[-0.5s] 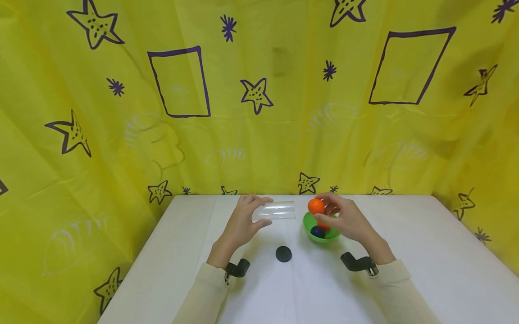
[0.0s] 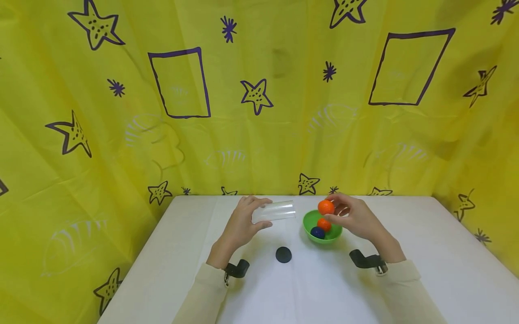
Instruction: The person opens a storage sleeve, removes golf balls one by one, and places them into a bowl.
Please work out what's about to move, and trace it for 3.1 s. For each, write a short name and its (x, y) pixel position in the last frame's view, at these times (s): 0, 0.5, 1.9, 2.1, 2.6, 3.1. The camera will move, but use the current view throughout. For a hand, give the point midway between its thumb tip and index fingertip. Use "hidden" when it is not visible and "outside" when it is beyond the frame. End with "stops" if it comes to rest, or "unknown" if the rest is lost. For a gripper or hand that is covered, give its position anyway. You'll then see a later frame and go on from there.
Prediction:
clear plastic storage sleeve: (273, 211) (272, 212) (272, 210) (271, 210) (267, 211) (261, 217)
orange golf ball: (326, 208) (331, 214) (331, 230) stops
right hand: (328, 211) (335, 217) (337, 226) (337, 224) (340, 219) (348, 213)

